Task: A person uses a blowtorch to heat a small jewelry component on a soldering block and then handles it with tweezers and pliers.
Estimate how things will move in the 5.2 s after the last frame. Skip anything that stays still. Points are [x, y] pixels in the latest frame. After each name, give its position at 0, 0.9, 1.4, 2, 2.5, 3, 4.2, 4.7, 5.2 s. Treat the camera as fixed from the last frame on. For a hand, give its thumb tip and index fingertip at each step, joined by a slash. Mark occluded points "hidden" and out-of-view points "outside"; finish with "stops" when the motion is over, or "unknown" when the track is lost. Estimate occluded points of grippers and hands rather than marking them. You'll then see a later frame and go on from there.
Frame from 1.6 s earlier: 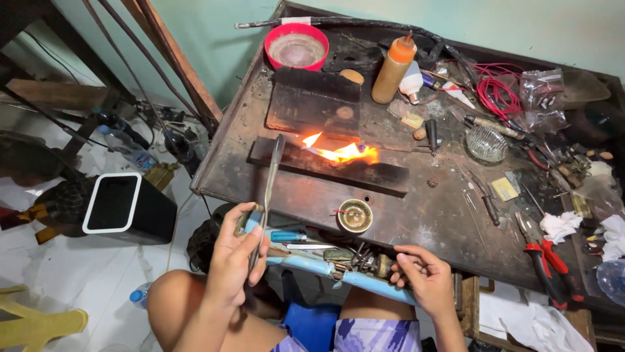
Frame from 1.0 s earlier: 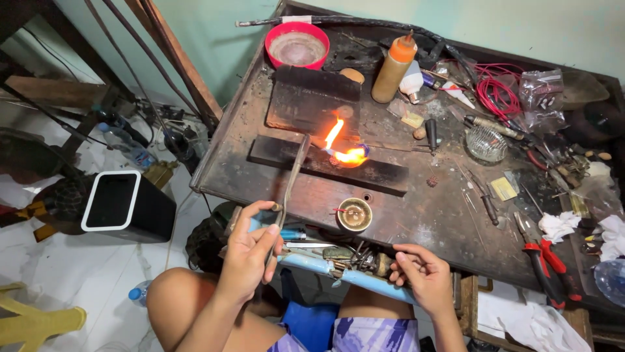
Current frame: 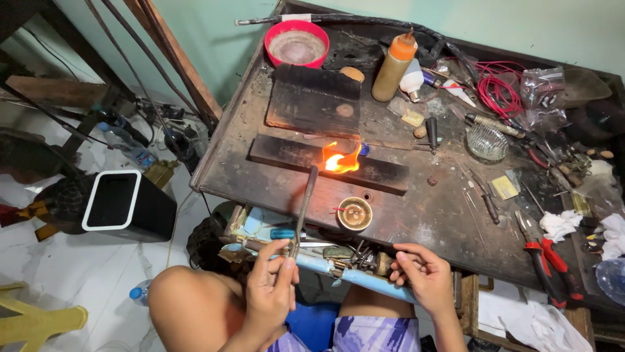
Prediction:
metal blowtorch: [298, 233] [272, 209] [303, 232] [268, 201] [267, 208] [269, 209] [268, 208] [258, 201] [262, 204]
left hand: [290, 262]/[288, 241] [265, 233]/[263, 214] [295, 261]/[295, 240] [262, 222]/[260, 204] [258, 229]/[257, 210] [260, 233]/[259, 213] [259, 233]/[258, 212] [250, 228]/[249, 209] [253, 231]/[253, 209]

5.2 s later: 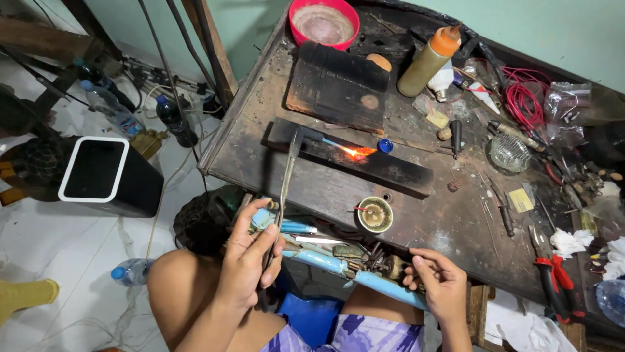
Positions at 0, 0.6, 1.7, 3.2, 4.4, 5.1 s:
metal blowtorch: [283, 198] [284, 199] [283, 198] [301, 205] [384, 241] [404, 244]
left hand: [272, 228]/[271, 202] [274, 228]/[273, 202] [272, 228]/[272, 203] [292, 233]/[291, 212] [342, 293]/[379, 264] [381, 295]/[404, 269]

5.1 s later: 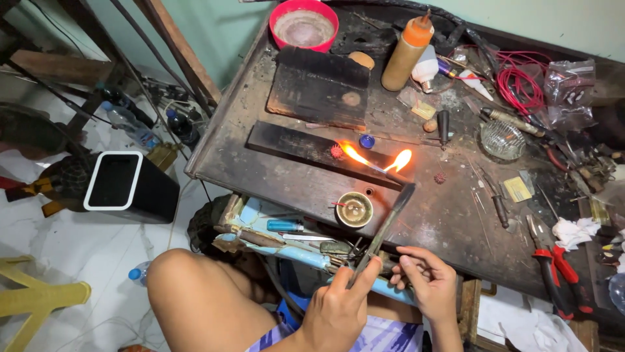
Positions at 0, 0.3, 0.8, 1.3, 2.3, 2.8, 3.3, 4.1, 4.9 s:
metal blowtorch: [379, 237] [373, 232] [369, 231] [369, 230] [369, 231] [364, 231] [363, 230] [360, 234] [360, 228]
left hand: [358, 288]/[378, 261] [355, 282]/[374, 255] [350, 283]/[371, 253] [347, 282]/[370, 253] [348, 281]/[370, 254] [346, 281]/[367, 251] [343, 279]/[366, 249] [340, 284]/[361, 255] [342, 276]/[363, 246]

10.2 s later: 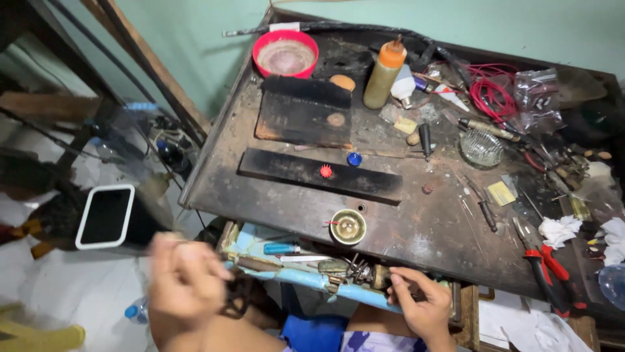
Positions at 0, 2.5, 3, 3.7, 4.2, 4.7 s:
wooden drawer with blue lining: [328, 272] [328, 272] [328, 272] [326, 273] [326, 293] [331, 286]
right hand: [394, 277]/[391, 271] [385, 286]/[386, 279] [378, 282]/[379, 277] [345, 301]/[353, 286] [337, 349]/[346, 339] [337, 343]/[337, 326]

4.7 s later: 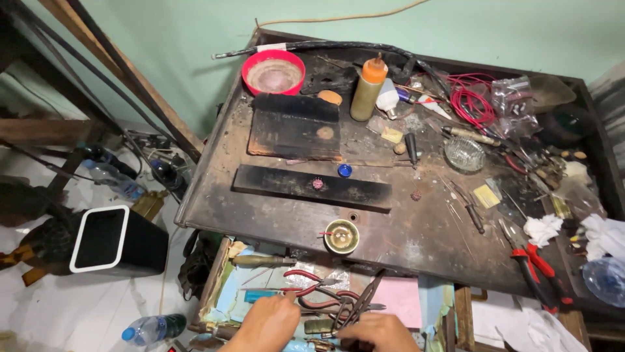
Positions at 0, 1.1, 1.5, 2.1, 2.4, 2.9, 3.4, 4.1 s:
small spiky jewelry component: [317, 183] [317, 183] [317, 183] [317, 187] [346, 200] [356, 210] [347, 203] [339, 188]
steel tweezers: hidden [293, 183] [294, 182] [297, 194] [325, 213] [338, 226] [330, 219] [326, 204]
left hand: [285, 316]/[289, 316] [288, 179]/[295, 176] [287, 180]/[295, 176] [285, 193]/[296, 188] [305, 209]/[315, 207] [331, 226]/[332, 222] [307, 219]/[318, 214] [321, 213]/[322, 215]
right hand: [337, 351]/[336, 334] [364, 245]/[363, 261] [360, 247]/[359, 260] [363, 246]/[362, 261] [370, 243]/[366, 257] [401, 246]/[380, 257] stops

